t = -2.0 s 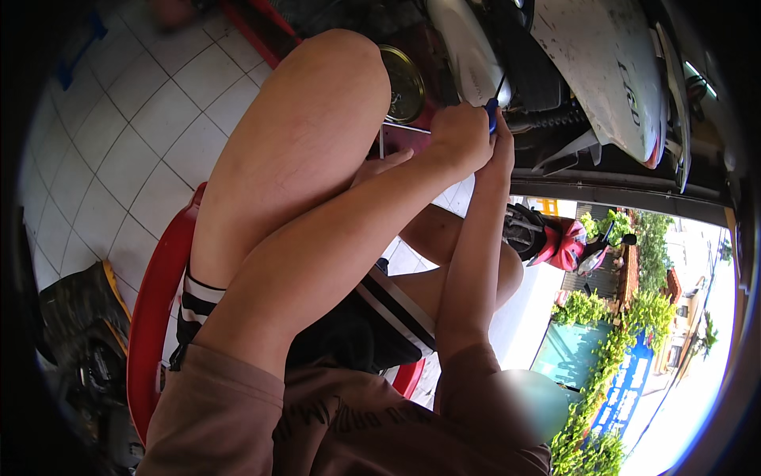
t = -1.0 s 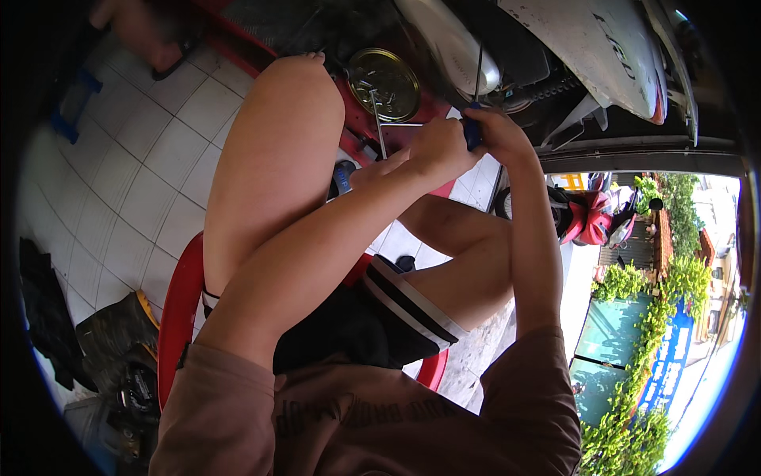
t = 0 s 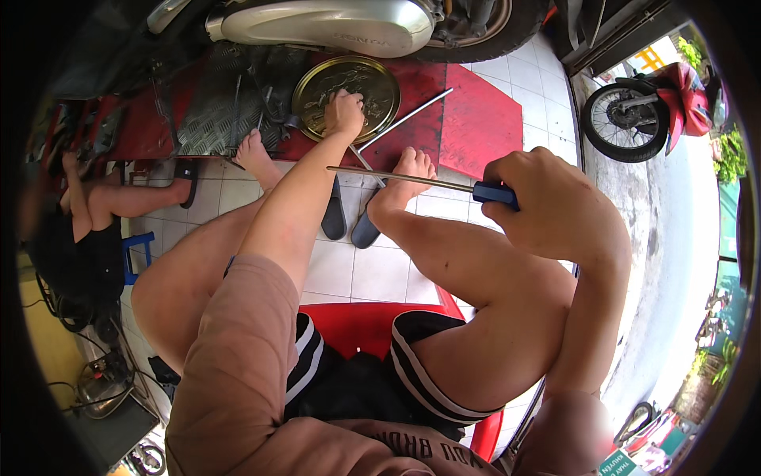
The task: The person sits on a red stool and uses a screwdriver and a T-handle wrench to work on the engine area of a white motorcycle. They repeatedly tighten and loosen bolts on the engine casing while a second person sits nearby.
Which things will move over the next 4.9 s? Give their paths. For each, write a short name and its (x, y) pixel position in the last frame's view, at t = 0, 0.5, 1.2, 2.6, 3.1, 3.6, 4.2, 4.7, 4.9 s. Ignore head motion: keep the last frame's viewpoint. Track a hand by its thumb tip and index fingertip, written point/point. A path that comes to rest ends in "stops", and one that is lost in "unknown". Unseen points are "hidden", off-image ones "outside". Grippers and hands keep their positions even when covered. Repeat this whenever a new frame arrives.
blue-handled screwdriver: (471, 189) (481, 175) (488, 141) (486, 136) (485, 138) (455, 94) (352, 143) (344, 96) (343, 67)
small screw: hidden hidden (354, 112) (381, 99) (384, 104) (307, 15) (249, 8) hidden hidden
left hand: (361, 103)/(361, 99) (363, 103)/(363, 99) (354, 119)/(357, 114) (377, 102)/(380, 92) (384, 106)/(386, 98) (308, 17)/(305, 9) (245, 13)/outside (303, 11)/outside (309, 6)/outside
right hand: (502, 205)/(505, 187) (502, 189)/(507, 185) (501, 151)/(510, 141) (497, 149)/(508, 141) (499, 152)/(506, 140) (467, 129)/(471, 98) (367, 188)/(385, 162) (339, 125)/(362, 109) (343, 100)/(364, 82)

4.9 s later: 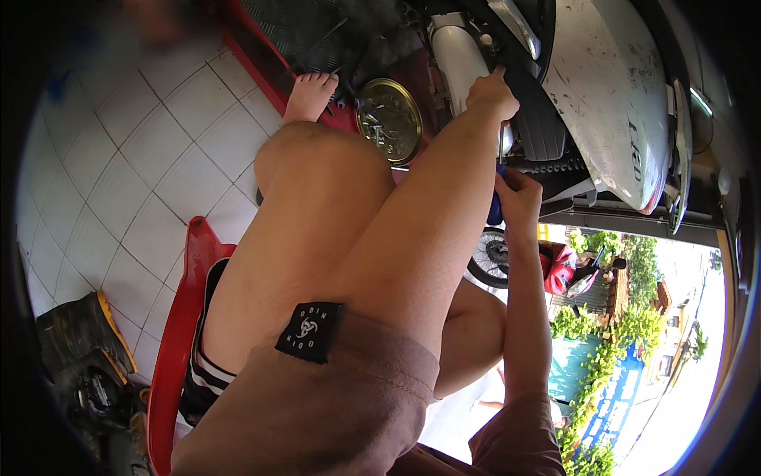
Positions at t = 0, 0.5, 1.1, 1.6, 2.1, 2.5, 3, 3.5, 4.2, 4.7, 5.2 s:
blue-handled screwdriver: (501, 161) (503, 161) (484, 121) (471, 67) (470, 77) (465, 96) (459, 90) (464, 98) (457, 92) (458, 77) (459, 98)
left hand: (499, 101)/(498, 69) (501, 90)/(498, 60) (475, 75)/(466, 83) (454, 57)/(449, 100) (462, 75)/(452, 106) (457, 124)/(461, 105) (452, 120)/(423, 114) (459, 124)/(476, 103) (465, 119)/(437, 96) (455, 66)/(449, 124) (469, 126)/(437, 114)
right hand: (490, 174)/(492, 171) (478, 155)/(486, 156) (489, 127)/(473, 121) (471, 61)/(467, 53) (463, 72)/(450, 68) (466, 66)/(458, 71) (464, 74)/(451, 73) (460, 76)/(454, 81) (458, 69)/(447, 78) (460, 65)/(449, 61) (465, 74)/(455, 78)

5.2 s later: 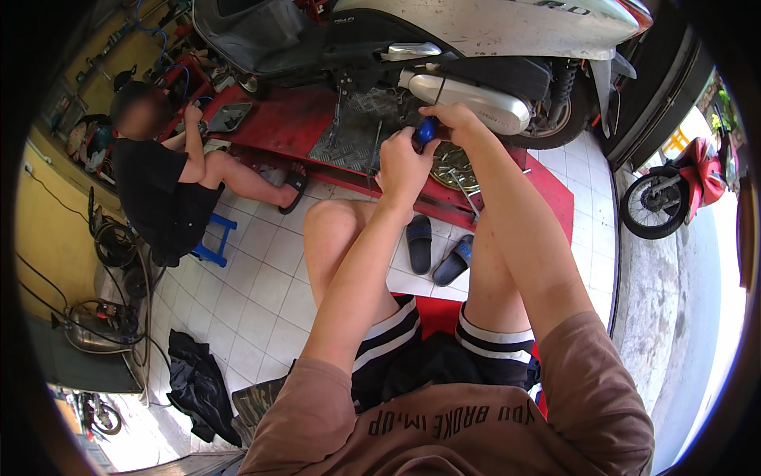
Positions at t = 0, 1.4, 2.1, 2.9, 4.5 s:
blue-handled screwdriver: (428, 124) (422, 119) (418, 113) (434, 116) (435, 109)
left hand: (436, 135)/(418, 145) (426, 131)/(412, 141) (413, 123)/(415, 139) (421, 121)/(439, 140) (437, 132)/(423, 128)
right hand: (423, 106)/(425, 113) (415, 109)/(426, 120) (415, 107)/(417, 117) (430, 101)/(422, 109) (435, 97)/(432, 106)

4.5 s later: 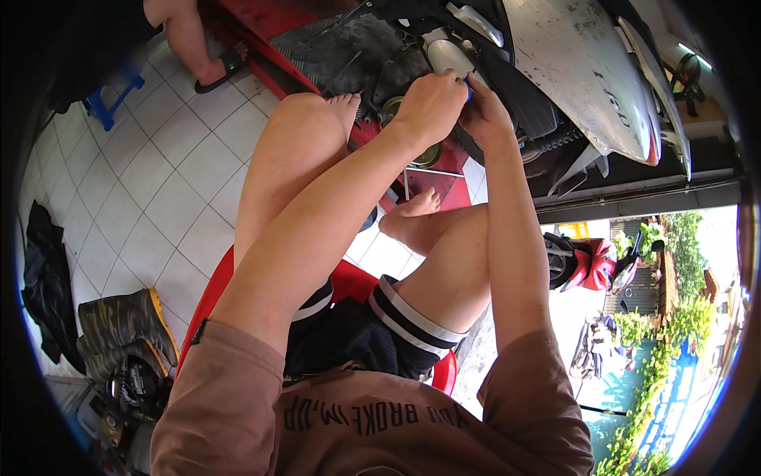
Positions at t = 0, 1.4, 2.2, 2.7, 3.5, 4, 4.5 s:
blue-handled screwdriver: (467, 86) (459, 85) (464, 82) (468, 91) (452, 81) (455, 78) (459, 76)
left hand: (461, 106)/(451, 93) (441, 92)/(449, 82) (447, 80)/(466, 108) (464, 88)/(467, 103) (463, 86)/(450, 88) (447, 66)/(462, 91) (443, 90)/(439, 80)

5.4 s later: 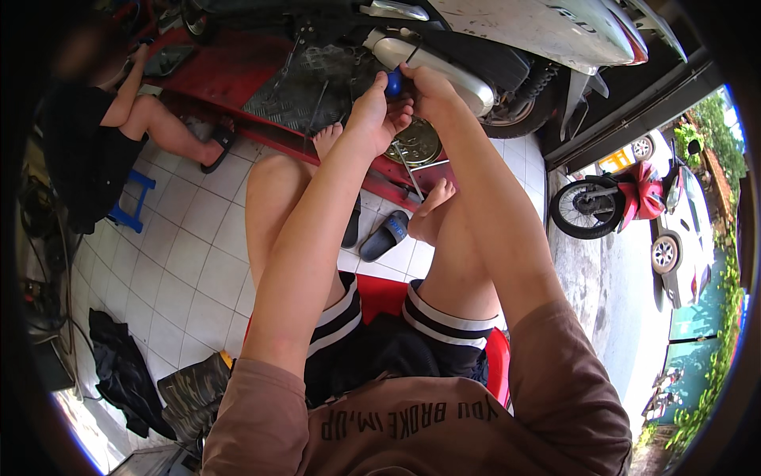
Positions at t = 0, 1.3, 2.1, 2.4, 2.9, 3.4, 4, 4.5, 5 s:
blue-handled screwdriver: (396, 77) (405, 65) (395, 85) (400, 85) (394, 77) (403, 78) (413, 81) (443, 87) (528, 131)
left hand: (381, 72)/(405, 94) (398, 74)/(400, 99) (402, 90)/(389, 100) (410, 95)/(392, 100) (384, 71)/(398, 94) (397, 79)/(400, 105) (421, 103)/(409, 129) (401, 192)/(388, 191) (410, 181)/(404, 195)
right hand: (400, 64)/(392, 71) (391, 63)/(392, 71) (395, 67)/(397, 80) (398, 68)/(400, 79) (394, 62)/(390, 72) (399, 67)/(395, 78) (405, 88)/(412, 98) (449, 95)/(453, 98) (532, 145)/(536, 132)

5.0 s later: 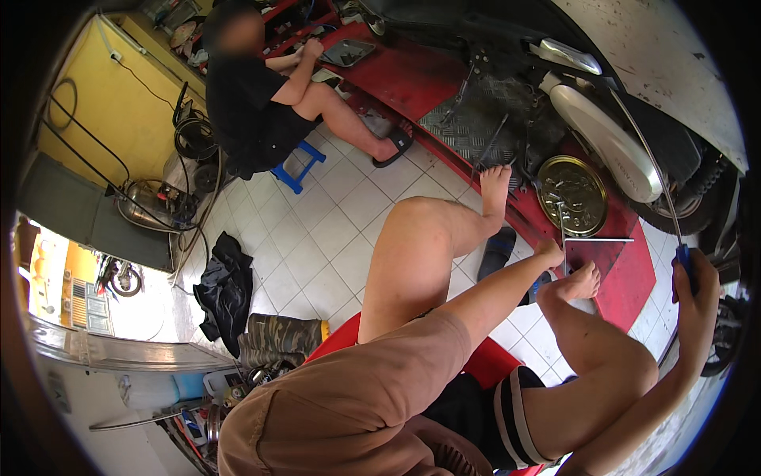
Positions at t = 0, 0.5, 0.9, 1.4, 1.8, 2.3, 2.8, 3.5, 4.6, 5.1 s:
blue-handled screwdriver: (680, 244) (684, 273) (691, 271) (681, 275) (675, 284) (676, 288) (677, 292) (667, 301) (651, 290) (618, 265)
metal T-handle wrench: (566, 239) (566, 239) (566, 239) (566, 239) (566, 239) (566, 239) (566, 239) (566, 241) (597, 210) (598, 171)
left hand: (562, 248)/(552, 260) (565, 255)/(552, 259) (561, 257)/(552, 261) (568, 228)/(565, 225) (574, 230)/(582, 228) (568, 228)/(577, 225) (560, 185)/(560, 188) (558, 198)/(555, 196) (589, 198)/(581, 207) (595, 138)/(569, 154)
right hand: (678, 264)/(688, 247) (684, 295)/(696, 278) (687, 304)/(697, 289) (680, 308)/(690, 293) (675, 315)/(686, 300) (678, 310)/(689, 293) (675, 311)/(684, 295) (672, 317)/(672, 305) (653, 308)/(648, 309) (613, 260)/(614, 260)

